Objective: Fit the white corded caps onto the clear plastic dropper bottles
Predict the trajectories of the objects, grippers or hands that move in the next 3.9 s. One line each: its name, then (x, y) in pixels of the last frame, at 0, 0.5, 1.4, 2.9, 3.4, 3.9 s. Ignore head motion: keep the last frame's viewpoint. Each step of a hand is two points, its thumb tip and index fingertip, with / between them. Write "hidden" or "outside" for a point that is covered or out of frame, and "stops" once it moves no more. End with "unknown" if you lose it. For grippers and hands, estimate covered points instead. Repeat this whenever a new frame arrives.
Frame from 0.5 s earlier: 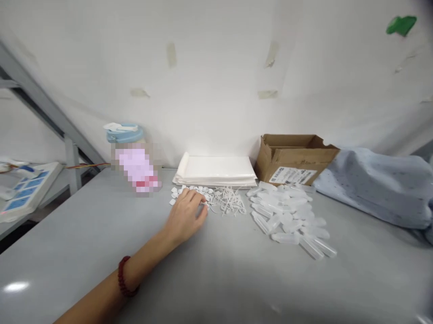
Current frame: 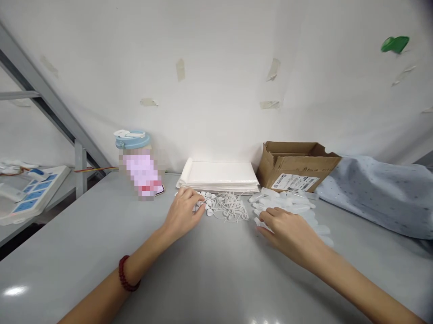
clear plastic dropper bottle: (260, 223) (256, 222) (230, 225) (234, 230) (233, 235) (229, 241)
white corded cap: hidden (196, 196) (219, 219) (230, 223) (232, 225) (230, 230)
left hand: (202, 202)/(205, 201) (200, 194)/(202, 197) (214, 219)/(220, 222) (223, 234)/(236, 232) (230, 246)/(234, 222) (220, 247)/(232, 234)
right hand: (262, 223)/(266, 227) (257, 224)/(255, 223) (233, 238)/(226, 218) (235, 229)/(226, 225) (235, 230)/(225, 224) (231, 231)/(222, 233)

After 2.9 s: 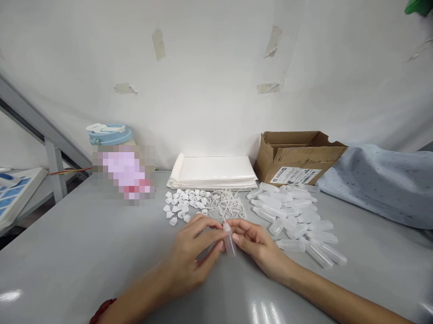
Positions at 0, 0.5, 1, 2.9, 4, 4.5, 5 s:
clear plastic dropper bottle: (229, 243) (229, 248) (224, 255) (138, 251) (136, 243) (137, 243) (135, 246)
white corded cap: (227, 228) (228, 229) (227, 236) (148, 234) (146, 227) stops
left hand: (219, 241)/(233, 238) (227, 252)/(230, 226) (216, 255)/(229, 239) (125, 262)/(144, 243) (130, 256)/(148, 230) (133, 262)/(151, 228) (167, 222)/(166, 204)
right hand: (231, 234)/(222, 230) (232, 237)/(221, 229) (227, 237)/(217, 239) (221, 260)/(209, 251) (221, 259)/(210, 251) (221, 258)/(210, 251) (258, 231)/(248, 227)

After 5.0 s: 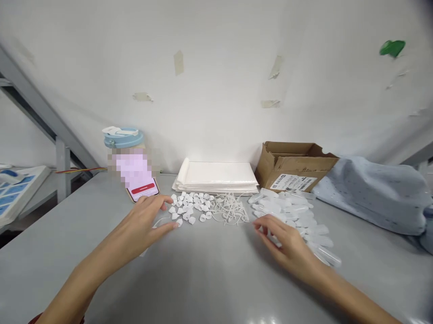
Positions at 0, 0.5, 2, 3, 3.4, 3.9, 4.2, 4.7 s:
left hand: (176, 222)/(173, 205) (215, 228)/(220, 230) (228, 217)/(232, 222) (225, 212)/(230, 211) (225, 215)/(229, 219) (226, 218)/(235, 219) (225, 213)/(231, 219) (228, 222)/(236, 221)
right hand: (261, 232)/(253, 229) (274, 232)/(265, 230) (236, 209)/(234, 215) (237, 207)/(238, 216) (234, 213)/(231, 214) (238, 218)/(235, 220) (238, 221)/(235, 223) (245, 220)/(239, 221)

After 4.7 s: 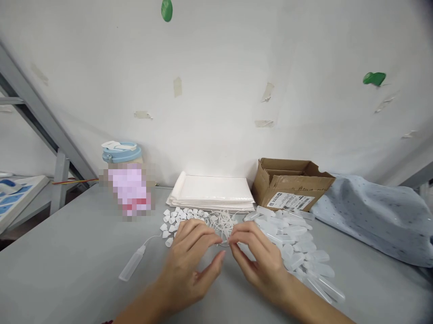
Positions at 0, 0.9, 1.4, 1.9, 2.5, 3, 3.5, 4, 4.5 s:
clear plastic dropper bottle: hidden hidden (259, 229) (235, 239) (233, 239) (227, 239) (223, 248) (229, 236) (231, 238)
white corded cap: (225, 242) (218, 239) (217, 233) (220, 236) (221, 234) (223, 230) (225, 230) (227, 225) (229, 226)
left hand: (217, 246)/(225, 245) (213, 237)/(218, 246) (212, 236)/(220, 242) (212, 237)/(219, 242) (214, 241)/(222, 244) (214, 237)/(224, 233) (228, 256)/(227, 227) (223, 249)/(227, 233) (223, 249)/(226, 228)
right hand: (235, 244)/(228, 246) (275, 234)/(271, 234) (276, 237)/(267, 247) (233, 248)/(221, 236) (232, 245)/(218, 231) (229, 242)/(220, 229) (226, 242)/(217, 237) (225, 239)/(227, 230) (225, 240)/(230, 233)

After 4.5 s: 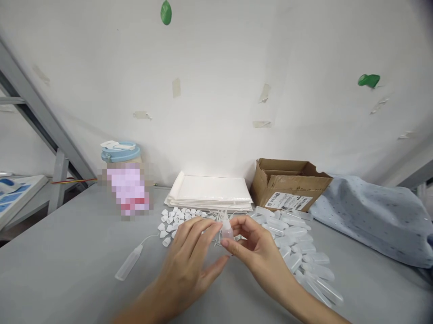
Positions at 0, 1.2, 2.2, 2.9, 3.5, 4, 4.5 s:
clear plastic dropper bottle: (127, 265) (127, 265) (127, 265) hidden hidden hidden (111, 254)
white corded cap: (139, 248) (139, 248) (139, 248) hidden hidden hidden (124, 244)
clear plastic dropper bottle: (227, 237) (224, 250) (223, 245) (143, 267) (138, 265) (134, 267) (126, 262)
white corded cap: (226, 225) (222, 232) (222, 228) (151, 248) (148, 249) (145, 250) (139, 249)
left hand: (220, 249)/(223, 227) (214, 255)/(226, 230) (217, 251)/(224, 228) (126, 281)/(155, 253) (115, 281)/(147, 257) (109, 286)/(146, 255) (122, 249)/(121, 244)
right hand: (222, 239)/(227, 232) (228, 227)/(215, 237) (224, 231)/(215, 229) (212, 243)/(210, 240) (214, 240)/(212, 241) (213, 241)/(211, 244) (210, 245)/(210, 249)

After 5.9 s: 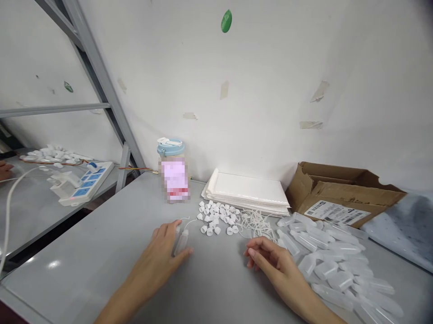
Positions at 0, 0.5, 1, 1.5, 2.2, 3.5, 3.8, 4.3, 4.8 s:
pile of white caps: (218, 217) (218, 217) (218, 217) (218, 217) (218, 217) (216, 215) (214, 213) (214, 209) (219, 213)
left hand: (187, 244)/(181, 221) (180, 239)/(176, 222) (178, 238)/(175, 225) (181, 239)/(174, 225) (208, 235)/(213, 224) (202, 213)/(206, 208) (203, 224)/(204, 215) (204, 213)/(208, 211) (200, 212)/(206, 210)
right hand: (248, 247)/(246, 252) (248, 247)/(246, 252) (248, 247)/(246, 251) (249, 247)/(247, 252) (242, 243)/(234, 237) (228, 217)/(225, 215) (221, 234)/(220, 230) (217, 220)/(216, 221) (233, 214)/(232, 214)

